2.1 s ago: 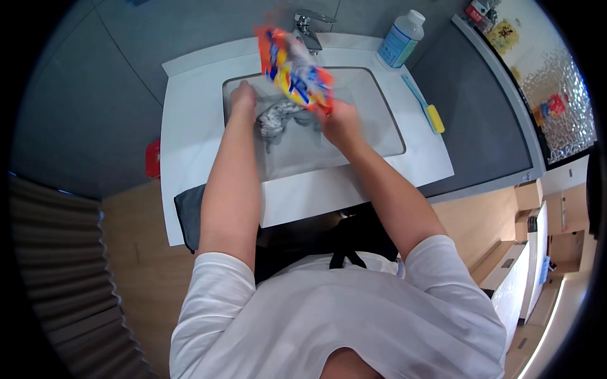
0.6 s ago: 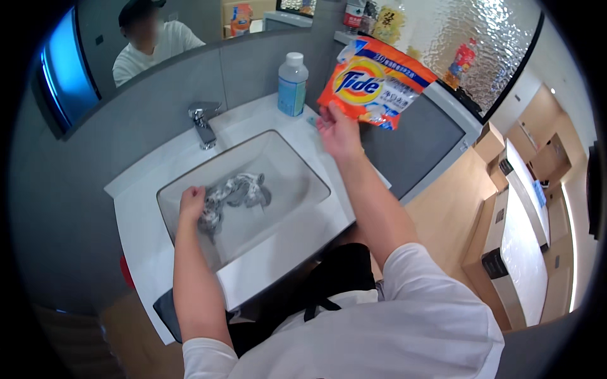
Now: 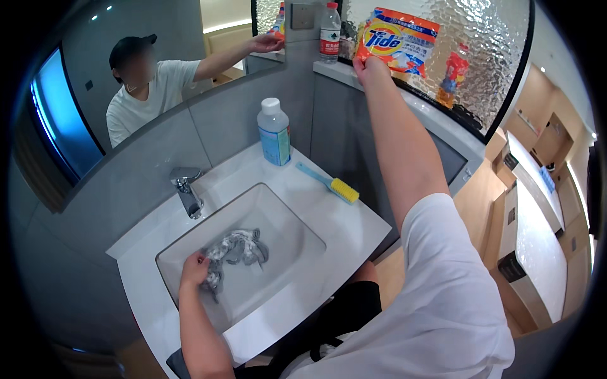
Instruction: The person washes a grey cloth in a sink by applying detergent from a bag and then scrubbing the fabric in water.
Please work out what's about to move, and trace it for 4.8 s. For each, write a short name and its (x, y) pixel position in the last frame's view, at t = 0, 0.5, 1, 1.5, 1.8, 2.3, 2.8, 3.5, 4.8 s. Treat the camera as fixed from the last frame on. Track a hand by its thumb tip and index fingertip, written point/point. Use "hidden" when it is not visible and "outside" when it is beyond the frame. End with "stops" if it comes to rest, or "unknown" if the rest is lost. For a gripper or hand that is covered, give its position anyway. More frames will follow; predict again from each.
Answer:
orange Tide detergent bag: (398, 43) (417, 60) (408, 66) stops
left hand: (207, 259)/(204, 260) (209, 261)/(205, 261) (212, 259)/(208, 258) (218, 259)/(212, 256) (220, 262)/(210, 248) (232, 268)/(219, 246) (234, 265)/(219, 247) (239, 269)/(222, 250) (225, 270)/(208, 265)
right hand: (363, 58)/(371, 57) (379, 59)/(379, 59) (377, 57)/(372, 57) (271, 220)/(273, 221) (242, 257)/(226, 242) (247, 261)/(226, 242) (242, 259)/(226, 241) (246, 262)/(229, 243) (256, 244)/(252, 230)

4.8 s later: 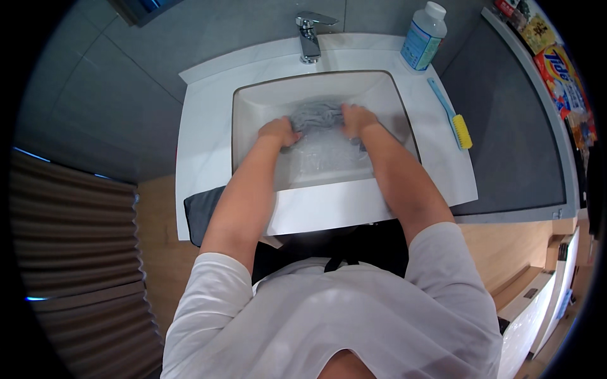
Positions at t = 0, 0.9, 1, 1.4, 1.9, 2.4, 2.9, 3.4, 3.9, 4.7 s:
grey cloth: (318, 117) (319, 114) (320, 118) (322, 118) (322, 128) (322, 125) (318, 107) (320, 124) (322, 132) (318, 104)
left hand: (299, 136)/(284, 124) (291, 117)/(276, 106) (294, 114)/(277, 108) (290, 113)/(281, 106) (317, 148)/(316, 124) (307, 134)/(303, 127) (290, 115)/(289, 106) (313, 148)/(316, 121) (311, 147)/(313, 135) (291, 122)/(301, 107)
right hand: (345, 128)/(347, 113) (346, 104)/(353, 95) (348, 103)/(352, 97) (360, 102)/(355, 97) (341, 144)/(330, 117) (334, 125)/(337, 121) (346, 104)/(341, 93) (329, 144)/(319, 115) (332, 140)/(335, 130) (347, 113)/(333, 99)

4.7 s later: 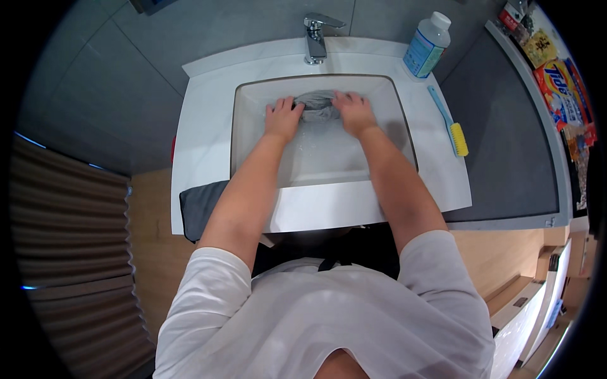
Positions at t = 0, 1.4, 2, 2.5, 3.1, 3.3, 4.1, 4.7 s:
grey cloth: (318, 105) (322, 147) (324, 144) (318, 106) (318, 118) (319, 125) (318, 148) (319, 122)
left hand: (291, 121)/(301, 108) (312, 164)/(306, 154) (319, 130)/(315, 141) (290, 119)/(296, 100) (301, 144)/(303, 119) (302, 148)/(304, 124) (307, 171)/(302, 162) (300, 127)/(306, 126)
right hand: (346, 116)/(333, 102) (332, 157)/(339, 154) (333, 126)/(335, 141) (343, 113)/(334, 102) (334, 140)/(329, 113) (335, 141)/(333, 122) (330, 162)/(334, 158) (336, 116)/(337, 122)

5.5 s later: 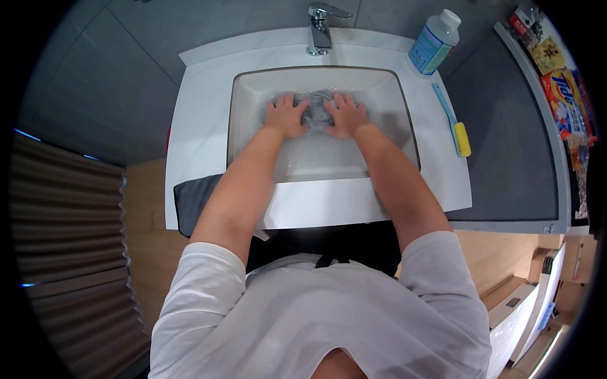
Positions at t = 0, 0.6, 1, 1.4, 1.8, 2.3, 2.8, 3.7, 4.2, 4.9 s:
grey cloth: (318, 109) (320, 125) (318, 130) (316, 117) (318, 111) (318, 126) (321, 117) (319, 106) (320, 116) (318, 116)
left hand: (303, 128)/(306, 102) (311, 147)/(311, 111) (309, 145)/(310, 124) (302, 119)/(300, 116) (298, 113)/(308, 102) (310, 146)/(317, 117) (300, 127)/(309, 114) (302, 123)/(301, 101) (302, 141)/(319, 114) (306, 119)/(305, 112)
right hand: (330, 130)/(327, 104) (334, 140)/(329, 119) (334, 138)/(335, 130) (330, 120)/(330, 117) (335, 123)/(330, 105) (326, 135)/(317, 112) (338, 120)/(331, 109) (333, 116)/(333, 94) (332, 132)/(324, 112) (327, 119)/(334, 116)

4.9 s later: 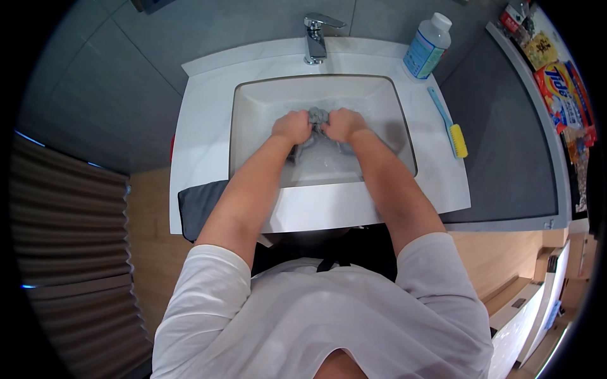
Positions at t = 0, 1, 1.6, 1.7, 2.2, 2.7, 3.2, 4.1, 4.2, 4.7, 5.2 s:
grey cloth: (318, 124) (322, 123) (320, 133) (318, 128) (314, 108) (318, 126) (319, 141) (314, 120) (312, 123) (320, 131) (315, 134)
left hand: (306, 127)/(305, 120) (303, 149)/(319, 120) (310, 137)/(315, 130) (311, 131)/(313, 124) (293, 117)/(299, 100) (303, 147)/(316, 119) (308, 152)/(310, 143) (297, 123)/(293, 106) (302, 132)/(301, 109) (306, 144)/(306, 127) (302, 147)/(301, 138)
right hand: (326, 126)/(333, 124) (332, 140)/(328, 120) (326, 133)/(332, 130) (322, 128)/(330, 125) (331, 119)/(322, 99) (331, 146)/(324, 118) (326, 151)/(332, 145) (330, 130)/(322, 102) (327, 139)/(324, 110) (330, 144)/(323, 123) (329, 129)/(331, 118)

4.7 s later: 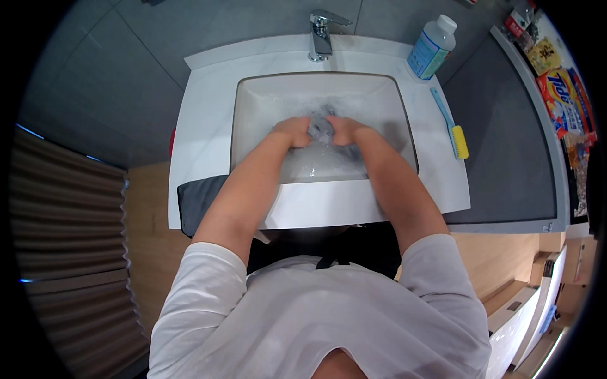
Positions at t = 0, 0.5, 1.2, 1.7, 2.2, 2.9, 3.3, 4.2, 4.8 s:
grey cloth: (321, 129) (316, 131) (309, 119) (318, 125) (328, 120) (321, 128) (317, 117) (308, 121) (316, 118)
left hand: (306, 141)/(306, 124) (303, 144)/(301, 135) (281, 103)/(272, 94) (298, 134)/(309, 116) (312, 123)/(314, 108) (316, 156)/(325, 135) (297, 134)/(299, 127) (304, 142)/(304, 123) (301, 142)/(303, 126)
right hand: (331, 141)/(324, 121) (330, 126)/(332, 116) (335, 114)/(337, 104) (331, 139)/(329, 121) (344, 102)/(349, 93) (337, 132)/(331, 108) (349, 116)/(338, 107) (332, 136)/(325, 119) (337, 110)/(346, 108)

